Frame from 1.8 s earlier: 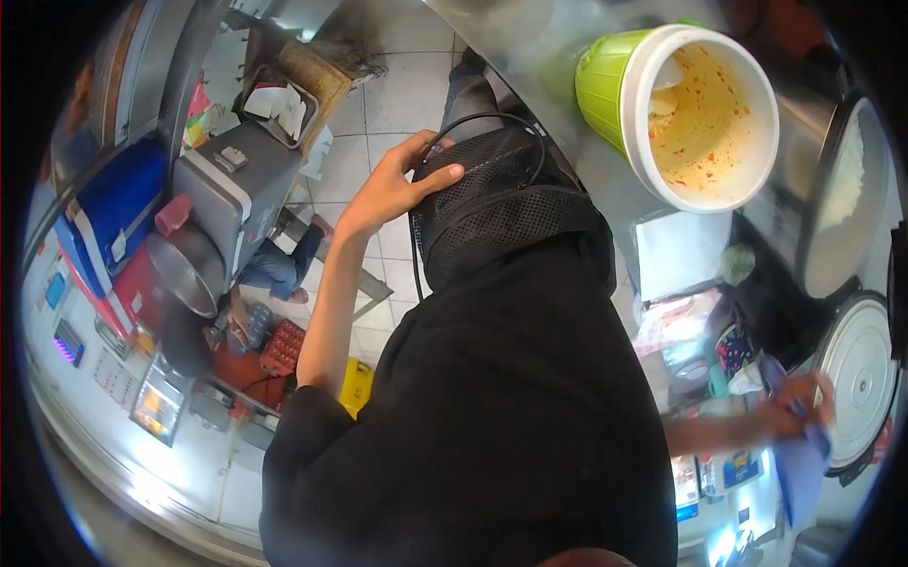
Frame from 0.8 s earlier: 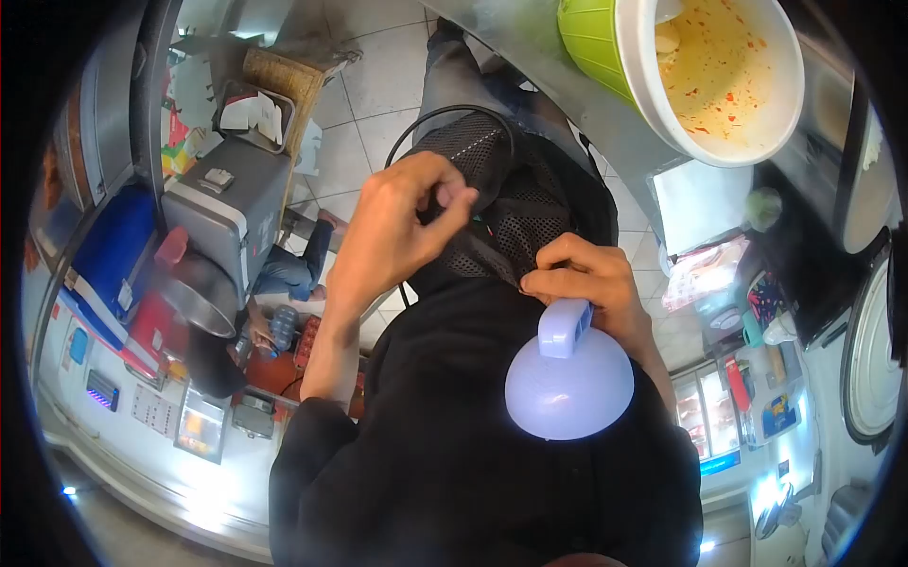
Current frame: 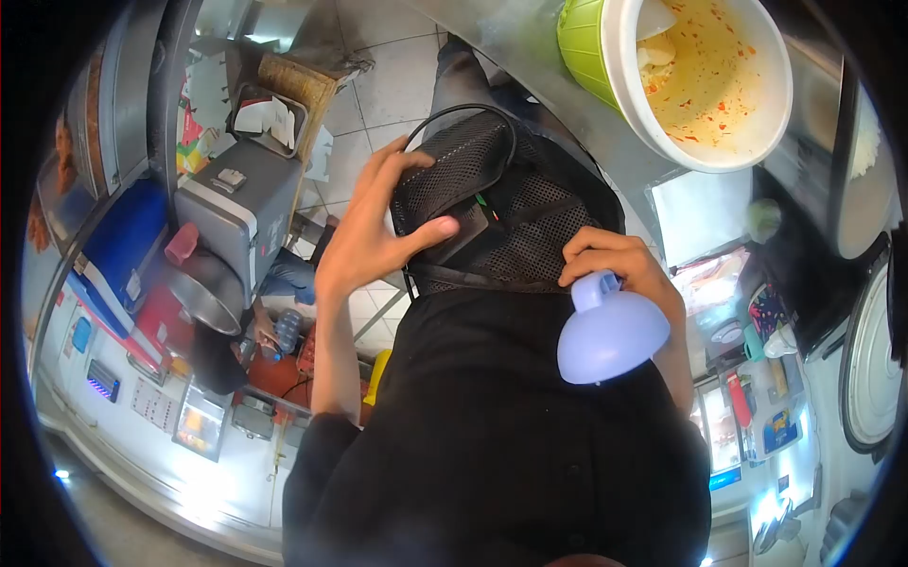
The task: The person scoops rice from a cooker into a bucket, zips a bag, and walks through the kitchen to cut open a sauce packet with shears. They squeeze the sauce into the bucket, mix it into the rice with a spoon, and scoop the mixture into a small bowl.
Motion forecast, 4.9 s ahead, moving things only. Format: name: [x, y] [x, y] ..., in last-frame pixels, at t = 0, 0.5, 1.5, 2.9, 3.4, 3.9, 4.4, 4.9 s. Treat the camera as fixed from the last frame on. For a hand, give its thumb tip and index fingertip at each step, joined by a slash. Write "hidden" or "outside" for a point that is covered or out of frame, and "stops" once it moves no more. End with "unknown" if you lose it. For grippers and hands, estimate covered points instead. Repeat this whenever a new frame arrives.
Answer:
blue plastic rice scoop: [611, 333] [661, 276] [552, 214] [582, 223] [591, 228] [565, 195] [513, 235] [522, 209]
left hand: [448, 213]/[417, 160] [431, 144]/[425, 147] [440, 253]/[406, 152] [422, 213]/[399, 162] [429, 258]/[402, 160] [425, 235]/[400, 163] [410, 184]/[419, 148] [399, 186]/[416, 150]
right hand: [581, 303]/[570, 281] [590, 271]/[580, 237] [535, 195]/[524, 171] [518, 222]/[504, 202] [523, 218]/[508, 201] [503, 210]/[483, 177] [501, 235]/[455, 181] [506, 218]/[470, 163]

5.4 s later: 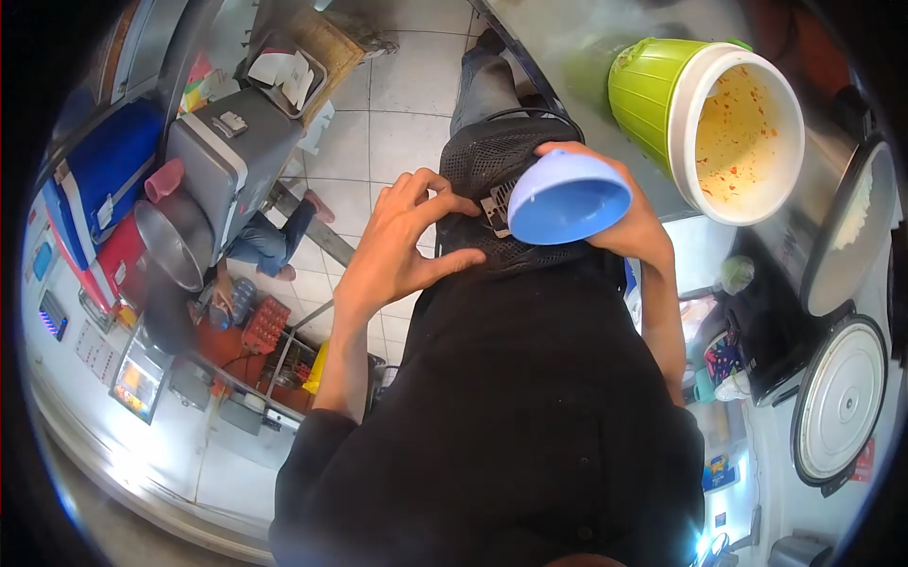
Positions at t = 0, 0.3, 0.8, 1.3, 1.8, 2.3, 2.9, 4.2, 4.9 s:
blue plastic rice scoop: [569, 200] [584, 179] [591, 200] [847, 237] [842, 156] [827, 155] [824, 158] [846, 208] [846, 208]
left hand: [473, 260]/[468, 215] [472, 236]/[474, 213] [474, 183]/[476, 161] [619, 98]/[617, 95] [529, 6]/[535, 17] [555, 7]/[557, 20] [658, 9]/[641, 14] [535, 8]/[546, 12] [443, 88]/[429, 102]
right hand: [559, 213]/[547, 155] [568, 209]/[564, 154] [585, 221]/[597, 153] [875, 301]/[887, 287] [863, 175]/[865, 170] [862, 172]/[842, 166] [869, 209]/[837, 195] [844, 396]/[848, 417] [833, 476]/[821, 491]

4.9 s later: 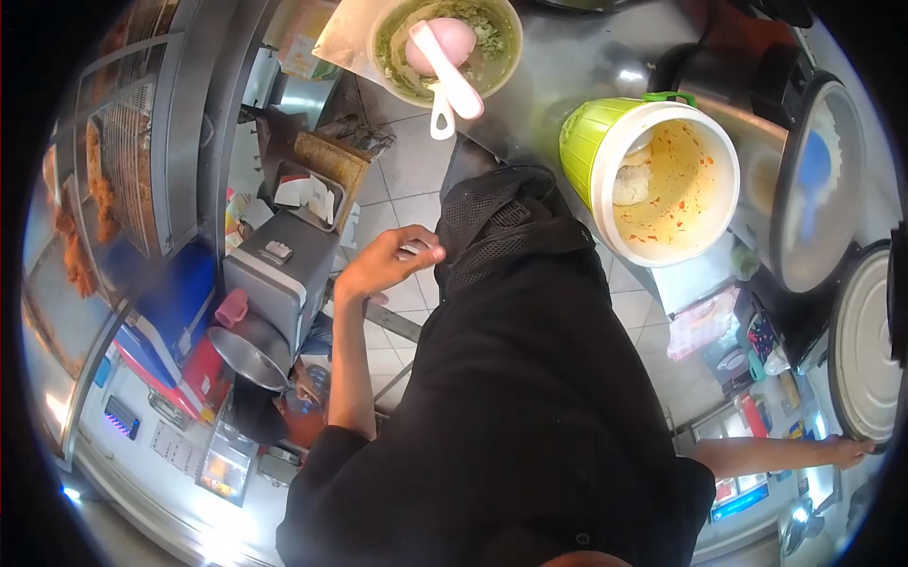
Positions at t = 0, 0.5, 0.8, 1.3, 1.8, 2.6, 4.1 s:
hinged rice cooker lid: [868, 347] [831, 211] [827, 202] [824, 205] [824, 205] [824, 205] hidden
left hand: [440, 247]/[435, 250] [416, 251]/[408, 270] [404, 257]/[393, 274] [413, 303]/[396, 312] [488, 410]/[481, 414] [522, 448]/[520, 451] [393, 485]/[398, 485]
right hand: [870, 427]/[863, 444] [841, 226]/[880, 229] [858, 191]/[878, 218] [719, 216]/[717, 223] [519, 359]/[491, 357] [504, 456]/[502, 457] [374, 473]/[374, 470]

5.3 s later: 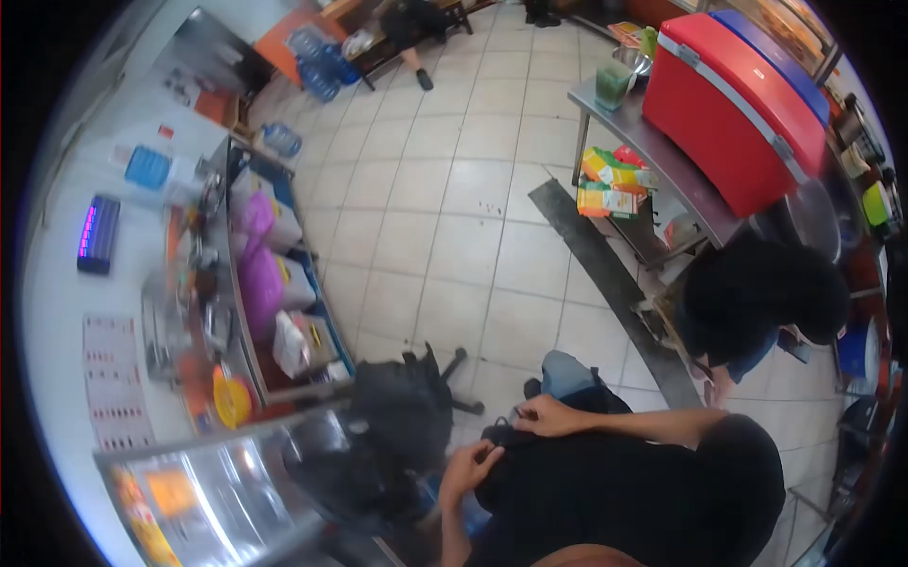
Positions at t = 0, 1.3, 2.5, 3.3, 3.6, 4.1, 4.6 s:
left hand: [501, 450]/[492, 454] [431, 37]/[428, 39] outside outside outside outside outside
right hand: [515, 419]/[530, 421] [448, 16]/[450, 20] outside outside outside outside outside

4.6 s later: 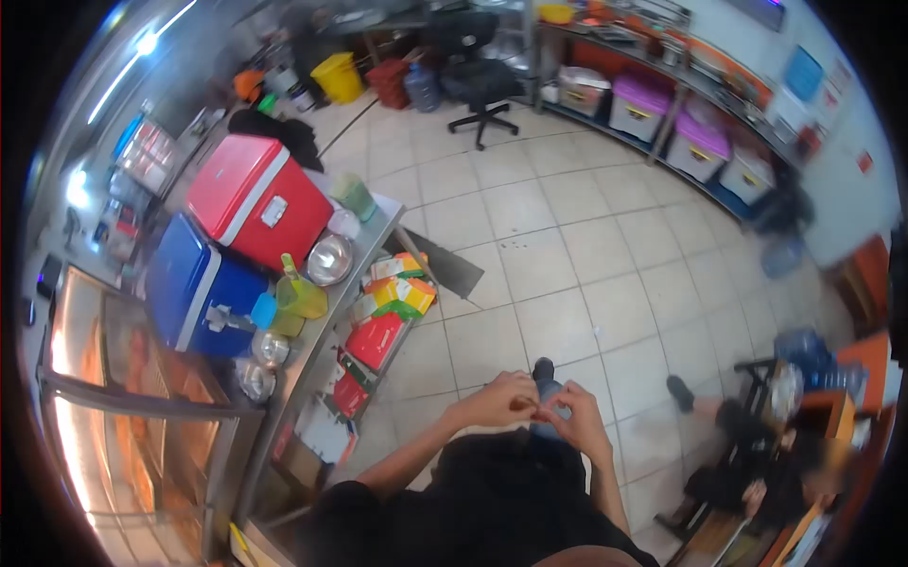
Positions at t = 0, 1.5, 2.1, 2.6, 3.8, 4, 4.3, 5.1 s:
orange sauce packet: [541, 410] [418, 34] [462, 22] [558, 38] [686, 56] [685, 56] [671, 49] [608, 21]
black-handled kitchen shears: hidden hidden hidden hidden [720, 101] [721, 101] [715, 79] [635, 27]
left hand: [530, 409]/[535, 407] [416, 35]/[417, 37] [463, 22]/[464, 26] [562, 35]/[562, 38] [683, 53]/[684, 55] [681, 52]/[681, 54] [664, 42]/[664, 45] [604, 18]/[598, 18]
right hand: [540, 409]/[548, 401] [418, 29]/[423, 31] [463, 18]/[465, 20] [578, 76]/[576, 82] [725, 107]/[726, 102] [726, 108]/[726, 102] [716, 78]/[712, 81] [644, 24]/[631, 30]

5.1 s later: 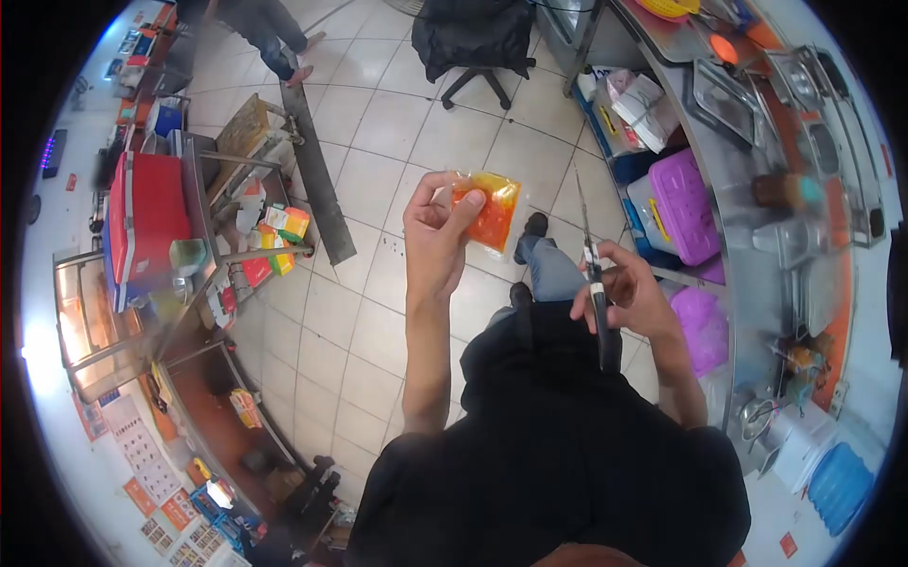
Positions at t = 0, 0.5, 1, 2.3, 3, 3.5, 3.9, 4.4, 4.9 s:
orange sauce packet: [485, 211] [490, 63] [503, 9] outside stops
black-handled kitchen shears: [593, 272] [570, 105] [560, 43] [567, 33] [569, 25] [559, 27] [559, 28] [554, 19] [556, 16]
left hand: [478, 195]/[466, 178] [504, 66]/[488, 37] [516, 8]/outside outside outside outside outside outside outside
right hand: [601, 317]/[586, 258] [601, 108]/[559, 118] [579, 38]/[558, 60] [598, 31]/[555, 53] [606, 28]/[556, 46] [585, 24]/[547, 48] [587, 24]/[545, 47] [577, 19]/[538, 36] [585, 13]/[529, 36]

